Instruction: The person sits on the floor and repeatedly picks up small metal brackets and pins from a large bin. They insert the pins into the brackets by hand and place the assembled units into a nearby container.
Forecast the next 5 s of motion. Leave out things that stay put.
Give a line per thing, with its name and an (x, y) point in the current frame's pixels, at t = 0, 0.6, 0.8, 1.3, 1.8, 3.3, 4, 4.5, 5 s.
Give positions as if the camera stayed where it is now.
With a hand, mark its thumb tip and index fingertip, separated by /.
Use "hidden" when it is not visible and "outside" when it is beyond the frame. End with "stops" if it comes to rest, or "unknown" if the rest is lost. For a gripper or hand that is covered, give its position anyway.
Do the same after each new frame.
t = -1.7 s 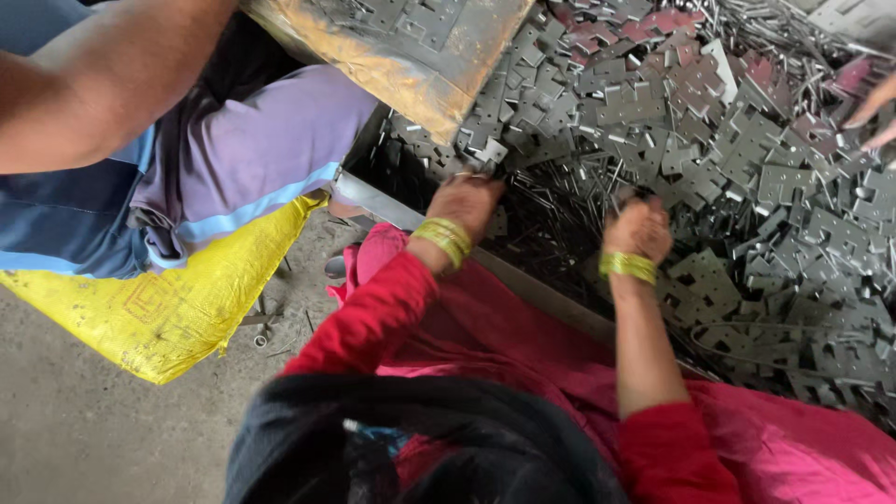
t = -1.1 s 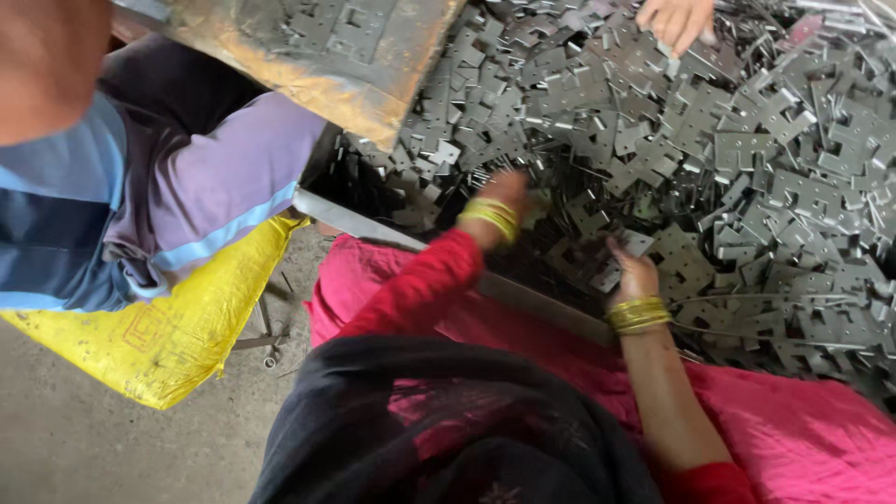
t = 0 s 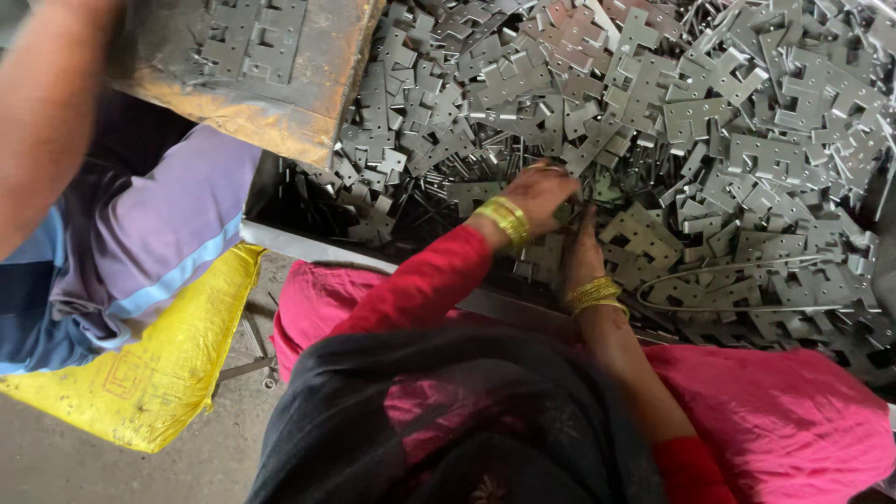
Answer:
steel hinge bracket: (557, 246) (397, 188) (399, 192) (403, 177) (286, 62) (286, 62) hidden hidden hidden
steel hinge bracket: hidden hidden hidden hidden (582, 181) (444, 181) (439, 182) (403, 22) hidden
left hand: (565, 215)/(570, 200) (407, 203)/(395, 192) (415, 202)/(402, 186) (416, 182)/(400, 163) (360, 106)/(342, 76) (454, 200)/(435, 173) (443, 203)/(415, 173) (407, 59)/(378, 27) (386, 58)/(368, 23)
right hand: (587, 210)/(555, 227) (553, 207)/(564, 194) (549, 203)/(549, 199) (527, 218)/(576, 192) (573, 189)/(574, 185) (548, 222)/(557, 206) (545, 258)/(542, 223) (552, 269)/(551, 238) (567, 203)/(562, 186)

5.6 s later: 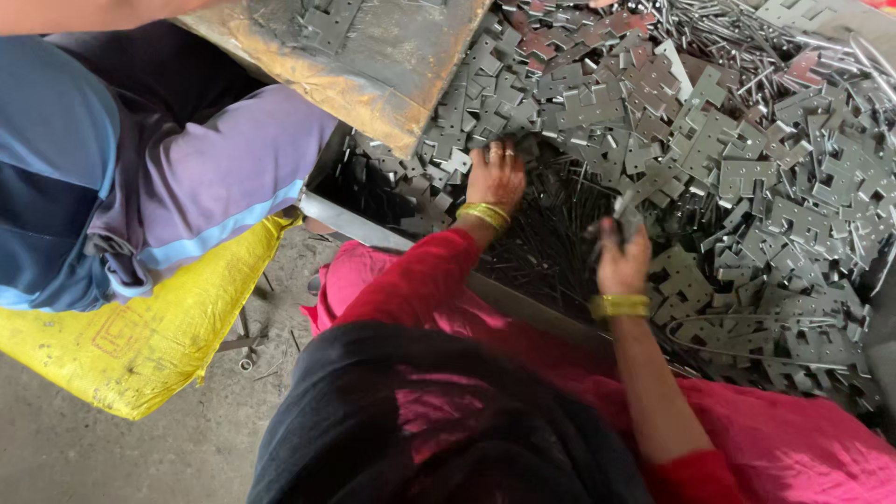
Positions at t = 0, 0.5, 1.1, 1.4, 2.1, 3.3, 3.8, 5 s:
steel hinge bracket: (620, 224) (612, 279) (599, 270) (597, 270) (594, 267) (527, 228) (502, 201) (392, 32)
steel hinge bracket: hidden hidden hidden hidden hidden (624, 294) (624, 294) (611, 272)
left hand: (511, 168)/(507, 155) (542, 201)/(540, 193) (449, 143)/(458, 115) (476, 197)/(473, 195) (560, 200)/(555, 190) (519, 237)/(514, 222) (492, 219)/(486, 200) (565, 199)/(553, 188)
right hand: (603, 225)/(602, 221) (618, 255)/(621, 253) (606, 252)/(601, 247) (607, 252)/(609, 249) (606, 248)/(598, 248) (656, 288)/(687, 275) (657, 279)/(681, 266) (616, 254)/(609, 248)

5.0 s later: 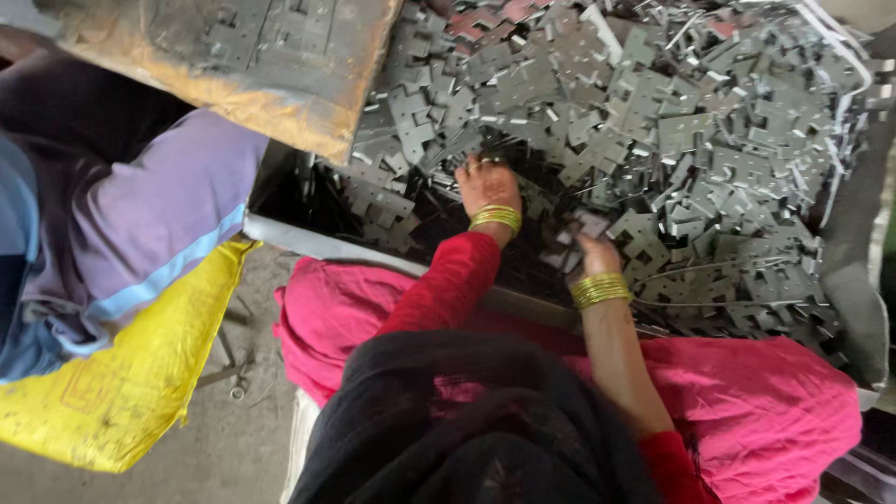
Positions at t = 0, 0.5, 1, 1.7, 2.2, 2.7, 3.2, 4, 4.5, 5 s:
steel hinge bracket: (575, 241) (560, 220) (465, 184) (441, 183) (344, 37) (302, 34) (302, 34) (302, 34) hidden hidden
steel hinge bracket: hidden hidden hidden hidden hidden (514, 181) (488, 191) (447, 208) (476, 209) (473, 200)
left hand: (517, 173)/(504, 163) (534, 242)/(538, 221) (459, 196)/(454, 191) (446, 197)/(441, 184) (352, 52)/(319, 38) (524, 217)/(522, 206) (483, 200)/(487, 189) (440, 210)/(437, 201) (478, 221)/(462, 191) (468, 205)/(466, 197)
right hand: (579, 221)/(572, 216) (556, 206)/(551, 205) (648, 246)/(670, 229) (547, 223)/(569, 209) (578, 231)/(578, 223) (539, 192)/(548, 173) (540, 158)/(548, 163) (552, 198)/(551, 191) (494, 193)/(489, 196) (496, 183)/(491, 187)

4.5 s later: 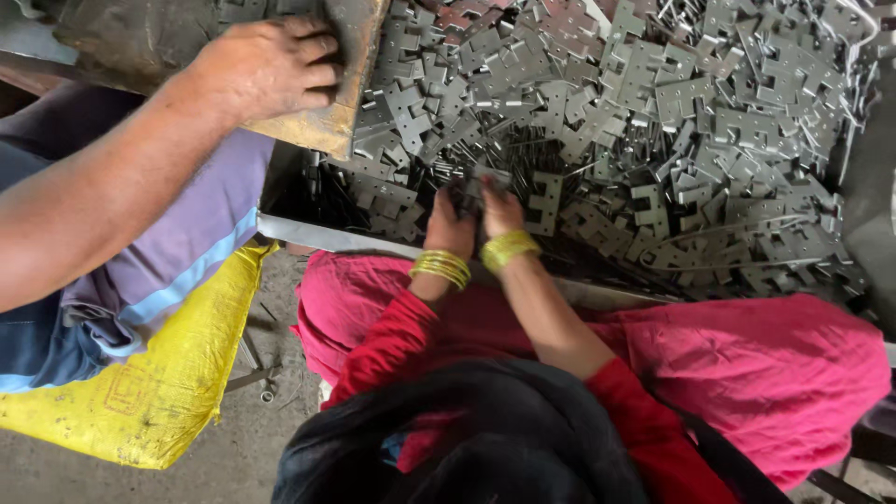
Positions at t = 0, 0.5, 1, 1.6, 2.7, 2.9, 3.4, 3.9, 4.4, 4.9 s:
steel hinge bracket: (469, 193) (466, 184) (419, 165) (413, 118) (290, 32) stops
steel hinge bracket: hidden hidden hidden (546, 185) (578, 213) (572, 211) (544, 215) (540, 192) (466, 191) (464, 193)
left hand: (474, 207)/(456, 181) (462, 193)/(461, 186) (424, 181)/(412, 172) (411, 136)/(393, 127) (479, 155)/(470, 156) (466, 163)/(459, 164) (531, 192)/(517, 179) (529, 220)/(508, 191) (465, 206)/(446, 188) (466, 210)/(448, 192)
right hand: (489, 183)/(485, 188) (487, 168)/(485, 175) (552, 175)/(570, 158) (565, 191)/(567, 184) (568, 197)/(566, 193) (560, 197)/(560, 194) (541, 197)/(535, 207) (532, 194)/(521, 188) (585, 217)/(599, 209) (584, 210)/(596, 191)

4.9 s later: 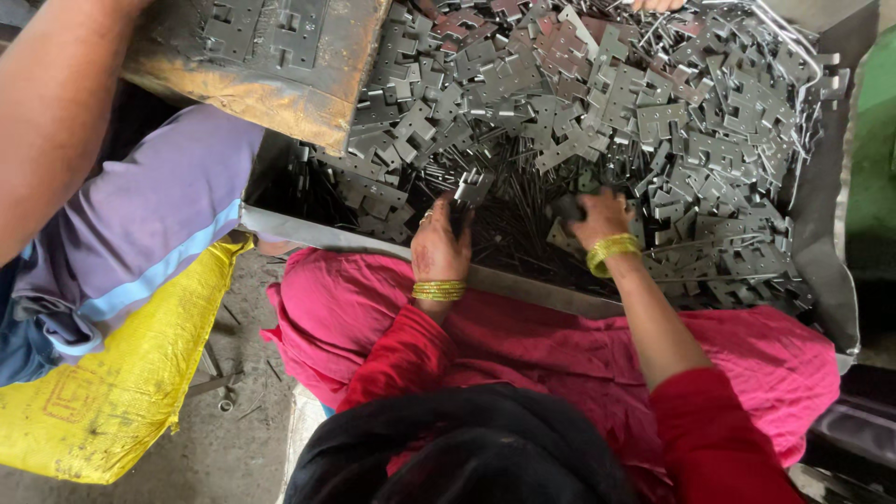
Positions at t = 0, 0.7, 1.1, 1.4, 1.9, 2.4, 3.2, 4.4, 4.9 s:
steel hinge bracket: (469, 196) outside (299, 17) (299, 17) (299, 17) (299, 17) hidden hidden hidden
steel hinge bracket: hidden (614, 193) (574, 202) (568, 225) (577, 222) (560, 226) (476, 196) (308, 17) (308, 17)
notched steel hinge leaf: hidden hidden hidden hidden (459, 189) (531, 208) hidden hidden hidden
left hand: (467, 213)/(449, 195) (363, 41)/(324, 1) (382, 61)/(378, 59) (421, 139)/(420, 135) (450, 196)/(453, 183) (513, 219)/(514, 198) (446, 194)/(432, 179) (526, 189)/(526, 190) (443, 196)/(433, 204)
right hand: (573, 218)/(585, 200) (602, 192)/(607, 190) (561, 200)/(559, 194) (542, 218)/(541, 209) (539, 216)/(535, 210) (545, 208)/(532, 219) (566, 219)/(571, 207) (539, 214)/(559, 178) (481, 160)/(481, 148)

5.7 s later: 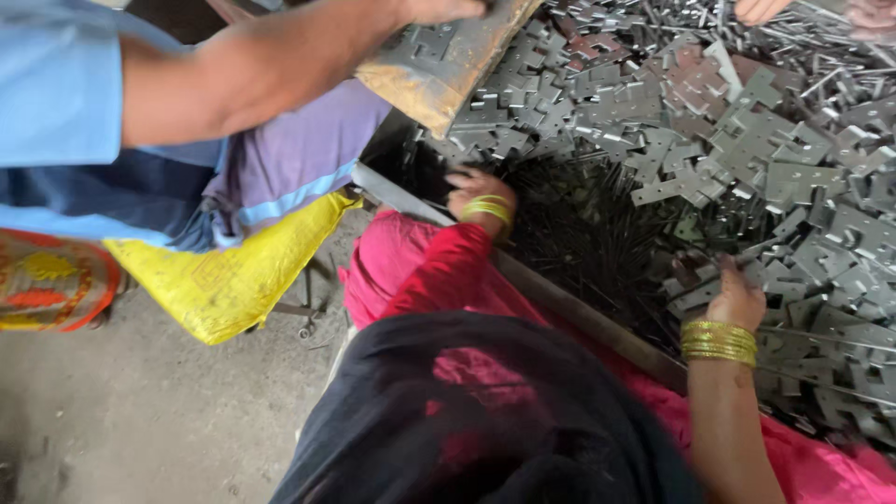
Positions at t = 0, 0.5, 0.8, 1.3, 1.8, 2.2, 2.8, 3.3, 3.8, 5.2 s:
steel hinge bracket: (711, 283) (702, 265) (705, 267) (705, 292) (670, 284) (661, 278) (633, 275) (602, 256) (548, 208) (521, 10)
left hand: (483, 183)/(458, 166) (490, 132)/(473, 79) (478, 148)/(479, 106) (511, 259)/(533, 214) (575, 198)/(573, 182) (587, 197)/(573, 185) (642, 227)/(628, 217) (590, 253)/(587, 225) (546, 217)/(538, 193) (512, 36)/(495, 18)
right hand: (725, 250)/(724, 251) (700, 244)/(703, 239) (707, 247)/(714, 241) (716, 263)/(718, 259) (669, 262)/(670, 260) (664, 268)/(661, 261) (670, 256)/(643, 270) (652, 264)/(661, 265) (687, 287)/(704, 279) (667, 269)/(680, 275)

